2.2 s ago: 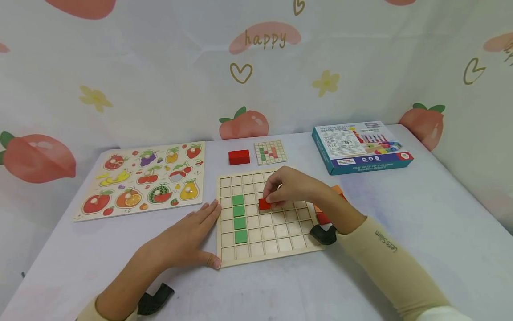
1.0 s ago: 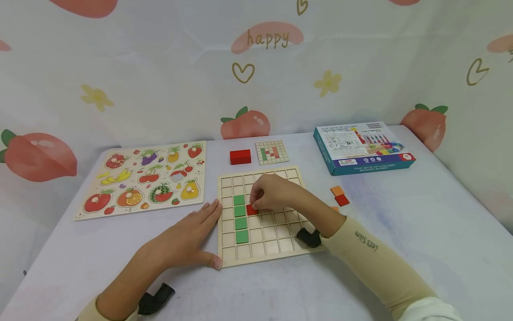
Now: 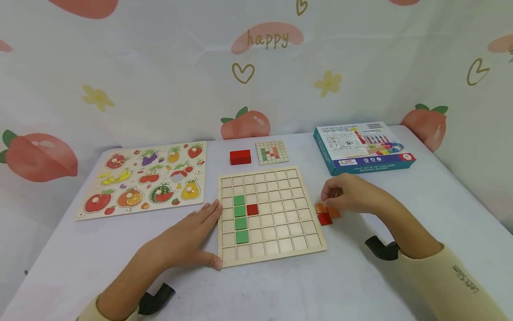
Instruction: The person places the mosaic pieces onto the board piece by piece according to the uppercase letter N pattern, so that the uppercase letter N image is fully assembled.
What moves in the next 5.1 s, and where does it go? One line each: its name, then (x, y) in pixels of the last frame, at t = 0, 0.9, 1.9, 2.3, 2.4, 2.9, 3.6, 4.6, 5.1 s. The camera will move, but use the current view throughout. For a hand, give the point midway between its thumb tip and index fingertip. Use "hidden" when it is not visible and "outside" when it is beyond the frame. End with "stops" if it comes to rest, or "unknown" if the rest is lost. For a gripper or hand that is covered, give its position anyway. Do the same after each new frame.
red square mosaic tile: (325, 218) (325, 220) (326, 217) (322, 215) (319, 214) (308, 210) (286, 210) (267, 218) (267, 219)
right hand: (320, 207) (325, 224) (325, 217) (320, 214) (318, 213) (309, 209) (286, 209) (266, 218) (267, 219)

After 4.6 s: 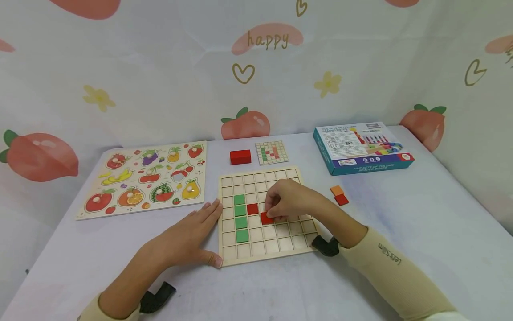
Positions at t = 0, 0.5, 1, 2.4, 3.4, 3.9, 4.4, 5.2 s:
red square mosaic tile: (341, 200) (341, 200) hidden (347, 199) (331, 203) (313, 210) (299, 215) (283, 229)
right hand: (266, 218) (267, 218) (298, 205) (346, 201) (328, 202) (311, 210) (299, 216) (280, 230)

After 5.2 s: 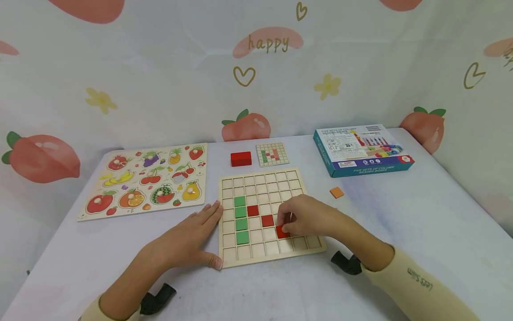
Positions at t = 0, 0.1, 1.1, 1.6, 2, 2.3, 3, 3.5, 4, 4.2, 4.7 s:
orange square mosaic tile: (333, 214) (333, 214) (333, 214) (333, 214) (336, 215) (335, 217) (326, 218) (315, 216) (301, 214) (297, 214) (285, 217)
right hand: (280, 232) (281, 232) (318, 212) (335, 219) (337, 218) (337, 218) (326, 214) (315, 213) (301, 211) (296, 212) (286, 214)

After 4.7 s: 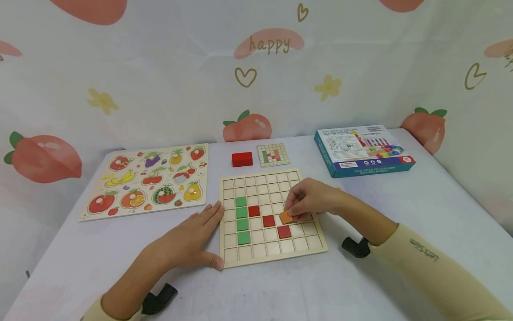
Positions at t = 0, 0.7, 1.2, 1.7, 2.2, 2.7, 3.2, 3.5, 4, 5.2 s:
orange square mosaic tile: (337, 191) (337, 191) (337, 193) (338, 194) (340, 199) (334, 201) (327, 199) (322, 199) (308, 199) (281, 206)
right hand: (287, 214) (287, 214) (326, 195) (337, 197) (340, 201) (333, 199) (327, 196) (322, 197) (307, 197) (280, 203)

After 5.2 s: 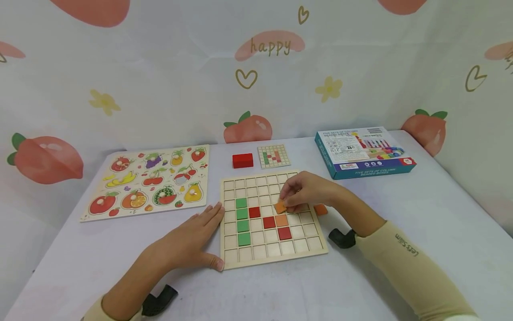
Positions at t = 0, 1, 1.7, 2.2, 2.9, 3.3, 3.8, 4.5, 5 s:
orange square mosaic tile: (321, 210) (321, 210) (320, 209) (322, 211) (322, 201) (320, 198) (314, 195) (304, 194) (296, 194)
right hand: (281, 205) (303, 203) (319, 210) (320, 212) (321, 200) (319, 196) (313, 194) (301, 192) (293, 193)

